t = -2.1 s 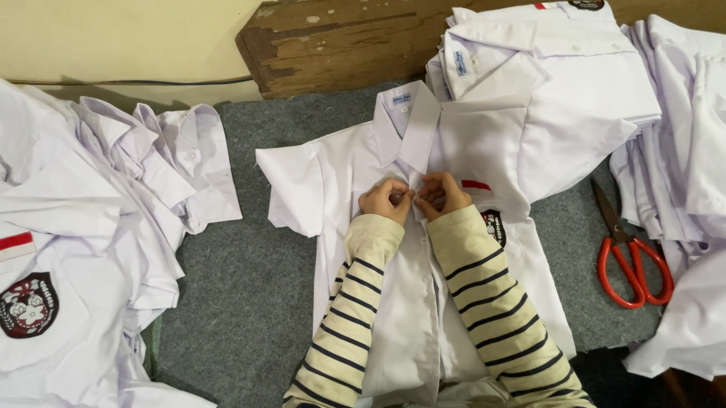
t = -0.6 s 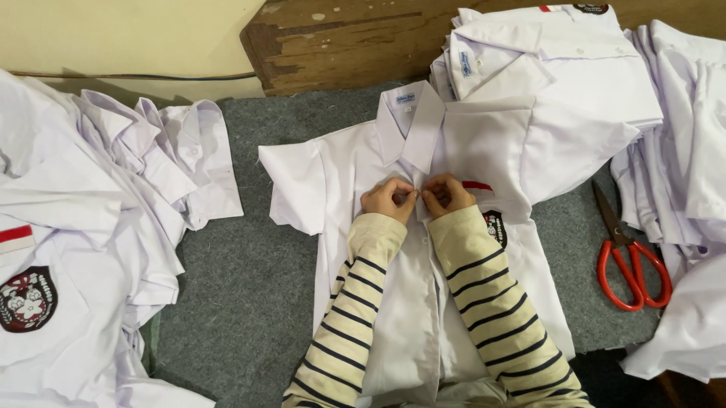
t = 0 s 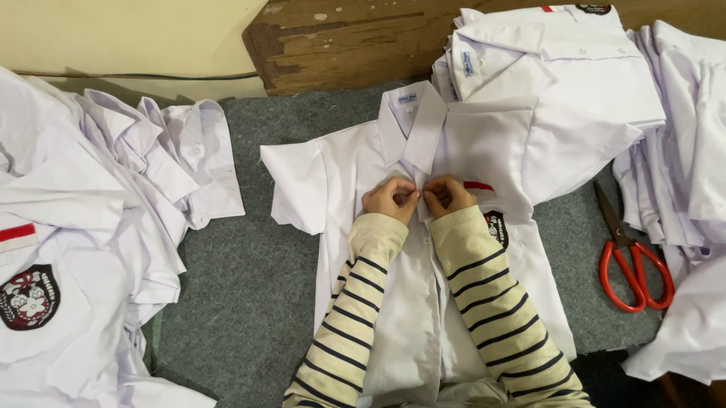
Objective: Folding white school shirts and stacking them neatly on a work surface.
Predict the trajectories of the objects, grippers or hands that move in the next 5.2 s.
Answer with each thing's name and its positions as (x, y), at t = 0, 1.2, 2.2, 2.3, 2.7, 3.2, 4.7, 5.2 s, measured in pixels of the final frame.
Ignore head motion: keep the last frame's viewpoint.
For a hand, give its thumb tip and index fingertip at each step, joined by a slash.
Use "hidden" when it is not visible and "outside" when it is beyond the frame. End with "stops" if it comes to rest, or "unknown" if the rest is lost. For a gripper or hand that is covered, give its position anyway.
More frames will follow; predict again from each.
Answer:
left hand: (419, 194)/(412, 191) (416, 195)/(401, 194) (415, 196)/(402, 192) (414, 196)/(402, 193) (415, 191)/(398, 196) (413, 191)/(399, 196) stops

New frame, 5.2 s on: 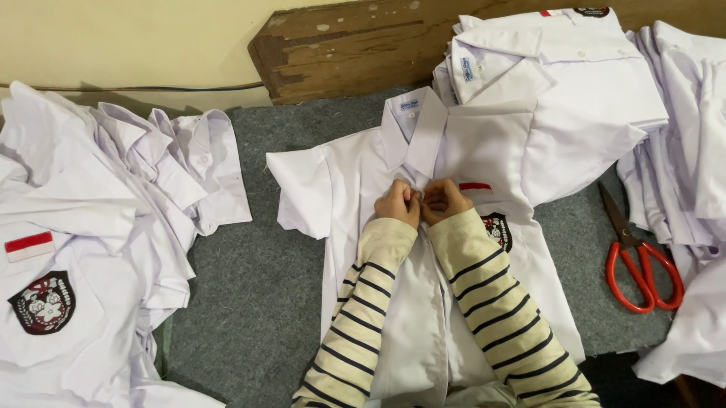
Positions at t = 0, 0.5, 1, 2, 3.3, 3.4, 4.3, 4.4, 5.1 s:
left hand: (418, 194)/(405, 197) (415, 195)/(402, 197) (413, 195)/(402, 197) (407, 205)/(405, 182) (391, 153)/(412, 148) (398, 151)/(400, 146) (381, 151)/(404, 138) (394, 156)/(405, 141) (409, 142)/(400, 135)
right hand: (420, 205)/(427, 190) (420, 204)/(428, 192) (422, 198)/(428, 188) (458, 283)/(464, 275) outside/(431, 401) outside (462, 398)/(472, 388) (454, 393)/(471, 381) (448, 402)/(462, 395)

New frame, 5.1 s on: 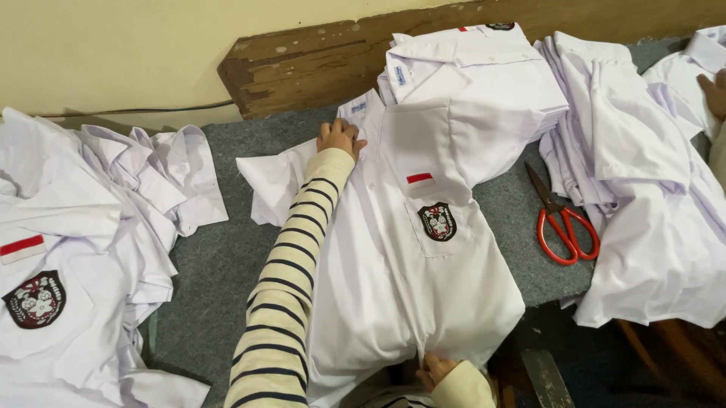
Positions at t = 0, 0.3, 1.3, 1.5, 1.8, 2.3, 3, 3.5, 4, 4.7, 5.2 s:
white short-sleeved school shirt: (388, 235) (386, 237) (378, 201) (358, 185) (361, 213) (369, 221) (370, 217) stops
left hand: (364, 141)/(356, 137) (325, 131)/(319, 126) (133, 96)/(126, 103) (143, 86)/(136, 90) (270, 165)/(264, 154) (349, 190)/(348, 186) (358, 193)/(352, 190) stops
right hand: (421, 374)/(434, 367) (447, 368)/(438, 345) outside/(525, 4) unknown

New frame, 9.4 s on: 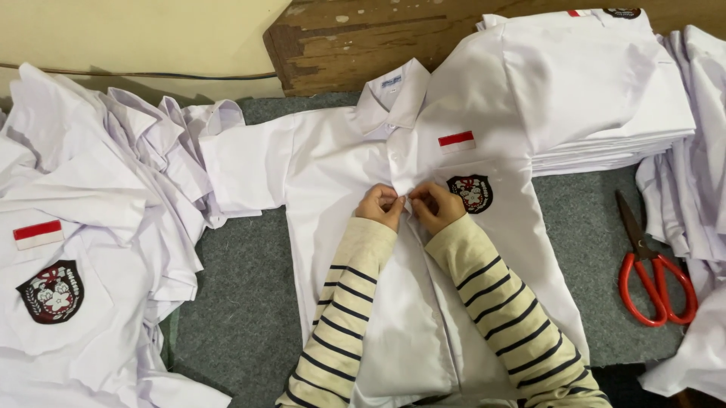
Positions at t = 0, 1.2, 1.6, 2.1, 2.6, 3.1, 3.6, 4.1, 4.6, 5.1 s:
left hand: (402, 200)/(396, 198) (397, 200)/(391, 189) (395, 194)/(393, 190) (394, 197)/(392, 174) (392, 198)/(393, 173) (392, 200)/(389, 176) (383, 182)/(382, 164) (382, 165)/(379, 137) (383, 152)/(380, 132) (363, 126)/(363, 122)
right hand: (414, 201)/(412, 196) (402, 212)/(405, 194) (407, 217)/(407, 194) (421, 243)/(410, 214) (441, 317)/(429, 278) (459, 352)/(463, 348) (447, 387)/(461, 398) (443, 389)/(453, 391) (446, 400)/(460, 405) (467, 396)/(475, 386)

